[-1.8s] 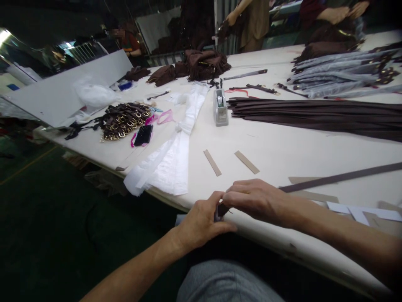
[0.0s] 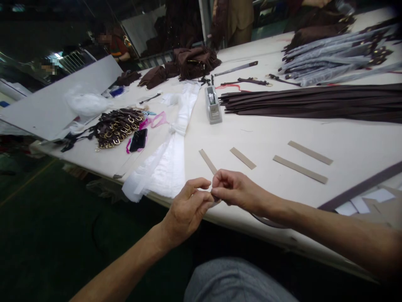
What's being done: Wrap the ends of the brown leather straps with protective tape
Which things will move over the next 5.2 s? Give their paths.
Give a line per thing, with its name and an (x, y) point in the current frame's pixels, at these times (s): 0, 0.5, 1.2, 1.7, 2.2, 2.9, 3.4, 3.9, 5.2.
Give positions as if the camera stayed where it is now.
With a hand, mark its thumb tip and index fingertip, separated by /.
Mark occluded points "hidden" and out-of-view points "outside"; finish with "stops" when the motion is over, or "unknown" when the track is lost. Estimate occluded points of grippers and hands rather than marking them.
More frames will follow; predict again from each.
brown leather strap: (345, 196) (303, 184) (294, 185) (295, 168) (294, 170) (291, 163) (278, 172) (277, 179) (285, 170)
translucent plastic sleeve: (212, 201) (209, 219) (209, 214) (207, 221) (198, 246) (205, 203) (208, 210) (210, 218) (217, 217)
left hand: (208, 204)/(214, 204) (225, 229)/(220, 212) (225, 226)/(220, 215) (222, 242)/(226, 210) (226, 226)/(223, 227) (213, 205)/(201, 214) (222, 217)/(206, 222) (226, 228)/(215, 224) (228, 232)/(214, 228)
right hand: (211, 191)/(216, 190) (216, 215)/(212, 213) (216, 216)/(218, 216) (223, 207)/(224, 207) (226, 208)/(231, 209) (222, 195)/(233, 194) (217, 216)/(226, 213) (216, 214)/(228, 218) (233, 210)/(233, 208)

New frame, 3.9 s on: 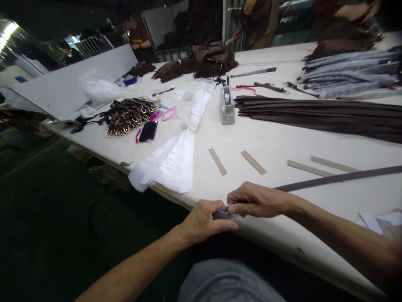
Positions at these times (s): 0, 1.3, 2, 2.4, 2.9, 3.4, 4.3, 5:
brown leather strap: (298, 185) (309, 178) (244, 180) (236, 179) (222, 186) (186, 147) (191, 160) (196, 170)
translucent plastic sleeve: (220, 215) (228, 215) (214, 196) (203, 198) (219, 188) (198, 174) (193, 164) (196, 173)
left hand: (237, 228)/(225, 222) (239, 232)/(224, 225) (228, 208)/(218, 207) (225, 210)/(216, 205) (234, 195)/(222, 196) (178, 110)/(177, 107) (171, 130)/(177, 136) (177, 143)/(180, 153)
right hand: (231, 212)/(240, 218) (248, 210)/(247, 209) (279, 171)/(287, 172) (263, 172)/(269, 176) (241, 174)/(244, 177) (193, 174)/(193, 185) (190, 166)/(196, 181) (194, 178)/(196, 188)

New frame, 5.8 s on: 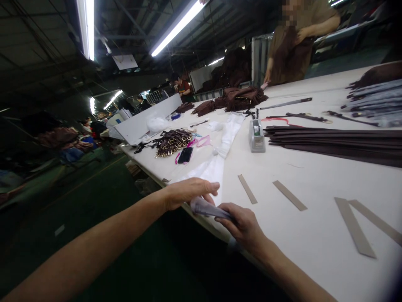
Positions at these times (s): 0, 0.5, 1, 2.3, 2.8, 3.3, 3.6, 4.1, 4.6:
brown leather strap: (212, 211) (201, 194) (233, 195) (247, 192) (212, 181) (218, 191) (252, 175) (191, 175) (231, 198)
translucent plastic sleeve: (210, 210) (201, 194) (233, 195) (247, 192) (212, 181) (218, 191) (256, 169) (191, 170) (232, 194)
left hand: (218, 184)/(217, 198) (209, 184)/(221, 196) (201, 182)/(208, 184) (224, 222)/(212, 221) (173, 126)/(192, 128) (217, 159)/(224, 163) (242, 205)/(237, 214) (176, 154)/(195, 171) unknown
right hand: (219, 218)/(217, 216) (214, 190)/(207, 184) (267, 219)/(262, 195) unknown

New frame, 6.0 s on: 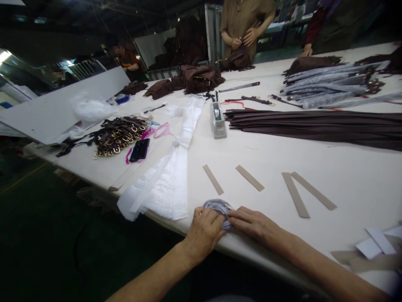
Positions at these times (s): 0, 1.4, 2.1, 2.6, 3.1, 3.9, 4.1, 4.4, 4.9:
brown leather strap: (217, 211) (209, 201) (202, 203) (205, 207) (208, 209) (214, 199) (212, 194) (212, 186) (209, 198)
translucent plastic sleeve: (217, 209) (209, 197) (203, 198) (206, 202) (208, 206) (214, 193) (212, 189) (213, 184) (209, 193)
short cardboard strip with white back: (250, 178) (225, 208) (245, 217) (235, 213) (226, 211) (239, 197) (256, 186) (236, 208) (233, 204)
left hand: (225, 232)/(226, 222) (206, 208)/(211, 198) (197, 207)/(205, 198) (201, 217)/(209, 203) (201, 218)/(208, 208) (213, 206)/(220, 200) (210, 201)/(215, 193) (208, 190)/(214, 185) (207, 206)/(211, 195)
right hand: (236, 226)/(226, 228) (231, 210)/(233, 215) (260, 223)/(256, 220) (243, 216)/(243, 218) (240, 221)/(231, 212) (252, 197)/(254, 200) (264, 196)/(263, 198) (240, 226)/(236, 228) (240, 210)/(242, 218)

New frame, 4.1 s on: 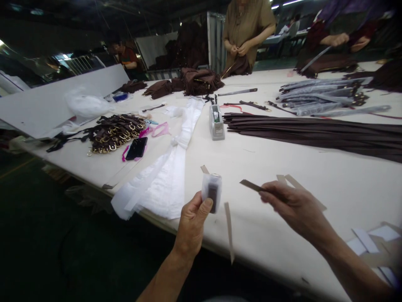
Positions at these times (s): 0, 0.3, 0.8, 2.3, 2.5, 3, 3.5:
brown leather strap: (212, 193) (212, 185) (209, 197) (204, 201) stops
translucent plastic sleeve: (212, 189) (213, 184) (209, 193) (204, 200) stops
short cardboard strip with white back: (254, 187) (235, 208) (232, 204) hidden (213, 212) stops
left hand: (210, 200)/(215, 193) (208, 189)/(214, 185) (206, 205)/(211, 195) (206, 209)/(209, 209) (209, 216)/(211, 212) (206, 217)/(211, 213) (206, 218)/(211, 216)
right hand: (261, 197)/(261, 199) (238, 225)/(233, 227) (238, 210)/(240, 219) (217, 212)/(213, 219) (213, 214)/(214, 215) (213, 213)/(214, 217) (218, 215)/(213, 219)

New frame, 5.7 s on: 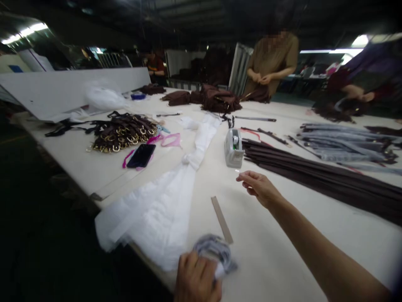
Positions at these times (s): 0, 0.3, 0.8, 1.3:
piece of clear tape: (238, 172) (237, 256) (228, 265) (234, 264)
right hand: (239, 177)/(240, 184) (239, 272)/(244, 281) (228, 269)/(238, 282) (235, 274)/(240, 265)

